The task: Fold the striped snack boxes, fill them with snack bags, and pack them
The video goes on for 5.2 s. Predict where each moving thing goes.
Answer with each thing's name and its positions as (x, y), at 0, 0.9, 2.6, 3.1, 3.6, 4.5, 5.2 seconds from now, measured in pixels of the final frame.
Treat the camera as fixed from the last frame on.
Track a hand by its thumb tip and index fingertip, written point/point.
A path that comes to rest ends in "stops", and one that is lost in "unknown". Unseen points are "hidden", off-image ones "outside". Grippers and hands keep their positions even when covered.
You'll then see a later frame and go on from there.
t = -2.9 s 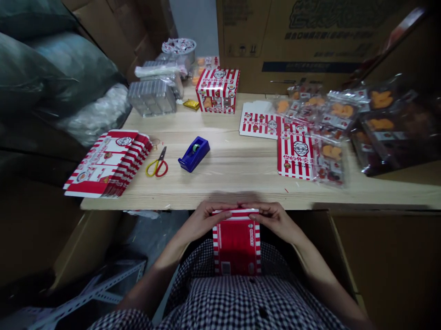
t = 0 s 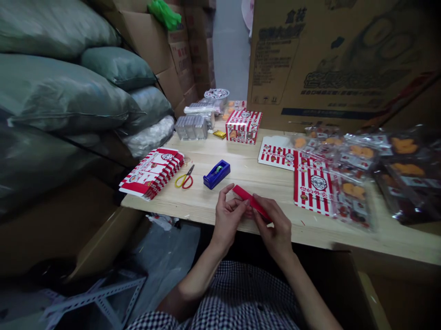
red and white striped snack box: (251, 205) (249, 204) hidden hidden hidden (374, 298) (374, 298)
red and white striped snack box: (147, 171) (147, 171) (147, 171) (153, 171) (161, 154) (257, 218) (250, 235)
left hand: (249, 200)/(235, 186) (237, 230)/(249, 224) (248, 216)/(257, 205) (162, 176)/(153, 175) (145, 177)/(152, 171) (255, 218)/(252, 208) (238, 206)/(237, 195)
right hand: (256, 213)/(254, 197) (287, 242)/(293, 219) unknown

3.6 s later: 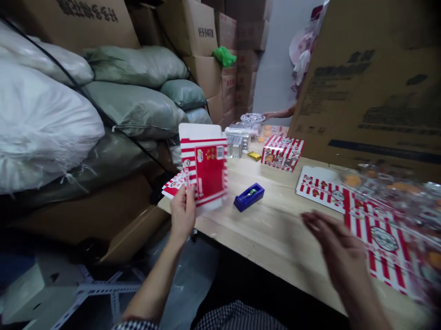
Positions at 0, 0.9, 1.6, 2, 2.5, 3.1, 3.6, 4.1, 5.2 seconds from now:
red and white striped snack box: (205, 168) (298, 262) (285, 281) (285, 292) (276, 298) (281, 307) (281, 316) (283, 317) (288, 322)
left hand: (195, 188)/(199, 183) (302, 264)/(296, 249) (278, 241)/(274, 226) (275, 254)/(269, 232) (267, 245)/(267, 250) (272, 247)/(270, 233) (275, 254)/(278, 248) (283, 257)/(288, 254) (288, 262)/(291, 266)
right hand: (310, 225)/(306, 213) (320, 258)/(318, 243) (306, 269)/(310, 247) (312, 272)/(317, 248) (302, 264)/(295, 259) (307, 264)/(305, 247) (308, 272)/(300, 262) (303, 265)/(292, 256) (308, 272)/(298, 265)

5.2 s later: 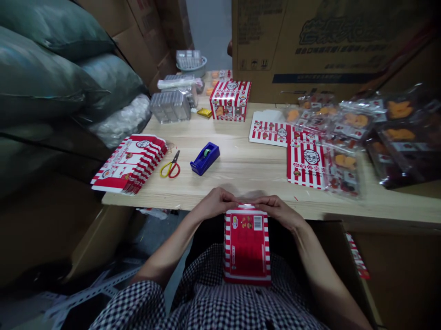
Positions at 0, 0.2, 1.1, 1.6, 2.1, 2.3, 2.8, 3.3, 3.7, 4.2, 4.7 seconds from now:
red and white striped snack box: (247, 244) (250, 249) (246, 245) (246, 246) (242, 243) (242, 243) (243, 243) (248, 235) stops
left hand: (239, 206)/(243, 207) (237, 210)/(248, 209) (234, 213)/(237, 203) (232, 215)/(238, 207) (232, 212)/(238, 206) (233, 209)/(239, 204) (236, 210)/(241, 206) (237, 213)/(241, 206) (236, 218)/(238, 215) (246, 225)/(255, 218) (245, 225)/(248, 224)
right hand: (255, 206)/(248, 203) (260, 213)/(251, 204) (257, 211)/(248, 203) (255, 215)/(250, 205) (256, 215)/(250, 202) (257, 214)/(251, 201) (259, 213)/(254, 209) (262, 217)/(255, 210) (257, 223)/(256, 212) (257, 222)/(256, 215) (255, 226)/(257, 217)

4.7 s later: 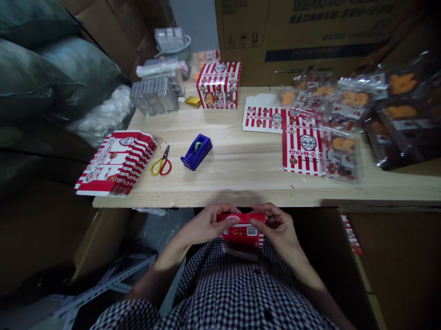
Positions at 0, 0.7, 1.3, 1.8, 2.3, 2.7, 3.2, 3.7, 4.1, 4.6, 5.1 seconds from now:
red and white striped snack box: (243, 233) (236, 216) (237, 215) (235, 186) (225, 183) (231, 208) (229, 180) (232, 178) (228, 180) (225, 181) (234, 185)
clear plastic snack bag: (340, 155) (340, 155) (340, 155) (340, 155) (340, 155) (340, 155) (340, 155) (337, 153) (341, 170) (164, 203) (179, 208)
left hand: (241, 221)/(245, 219) (187, 162)/(184, 157) (183, 156)/(185, 161) (184, 168)/(189, 167) (223, 178)/(205, 158) (235, 187)/(222, 162) (227, 164)/(227, 161) (227, 167)/(227, 159) (269, 198)/(258, 172) (145, 207)/(143, 202) (160, 202)/(166, 192)
right hand: (251, 222)/(253, 211) (249, 199)/(246, 191) (257, 200)/(255, 190) (256, 190)/(254, 180) (242, 196)/(234, 186) (258, 190)/(255, 180) (287, 161)/(287, 158) (367, 143)/(365, 145) (359, 175)/(357, 174) (241, 199)/(218, 167) (239, 204)/(216, 174)

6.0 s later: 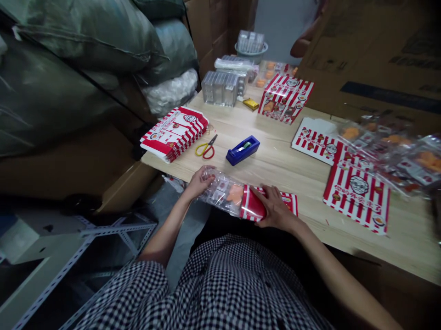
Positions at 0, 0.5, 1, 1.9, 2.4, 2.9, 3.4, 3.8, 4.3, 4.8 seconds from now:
red and white striped snack box: (267, 205) (266, 205) (267, 207) (274, 194) (303, 190) (311, 197) (310, 193) (306, 194) (305, 192) (271, 246)
clear plastic snack bag: (220, 192) (222, 188) (222, 195) (256, 173) (306, 181) (313, 195) (312, 190) (309, 187) (313, 178) (278, 211)
left hand: (217, 179)/(215, 169) (215, 174)/(217, 162) (215, 183)/(214, 173) (245, 186)/(255, 171) (292, 197)/(285, 169) (295, 186)/(296, 173) (294, 181)/(295, 171) (290, 180)/(295, 177) (291, 173)/(296, 165) (262, 208)/(266, 203)
right hand: (258, 221)/(252, 188) (257, 220)/(251, 188) (257, 223)/(251, 189) (252, 207)/(281, 177) (269, 198)/(335, 194) (334, 205)/(324, 200) (332, 199)/(330, 201) (335, 198)/(333, 198) (338, 188)/(330, 182) (297, 222)/(292, 216)

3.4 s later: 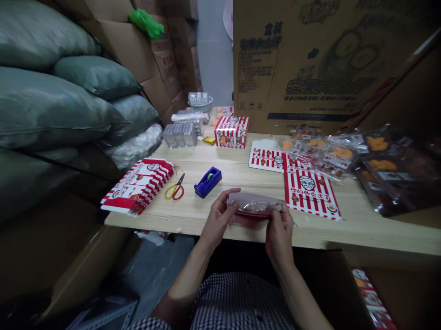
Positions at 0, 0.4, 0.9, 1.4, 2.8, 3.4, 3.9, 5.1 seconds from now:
red and white striped snack box: (254, 207) (251, 209) (251, 207) (244, 272) (244, 272) (243, 277) (243, 275) (245, 259)
clear plastic snack bag: (254, 204) (252, 202) (252, 194) (244, 232) hidden hidden hidden hidden
left hand: (238, 201)/(240, 191) (238, 200)/(242, 196) (238, 194)/(241, 186) (230, 234)/(234, 227) (240, 231)/(244, 231) (232, 249)/(241, 236) (239, 247)/(248, 236) (203, 184)/(200, 188)
right hand: (272, 207)/(272, 208) (272, 205)/(272, 206) (271, 196)/(267, 192) (261, 236)/(256, 232) (251, 231)/(246, 232) (257, 250)/(247, 235) (257, 251)/(247, 233) (256, 232)/(252, 227)

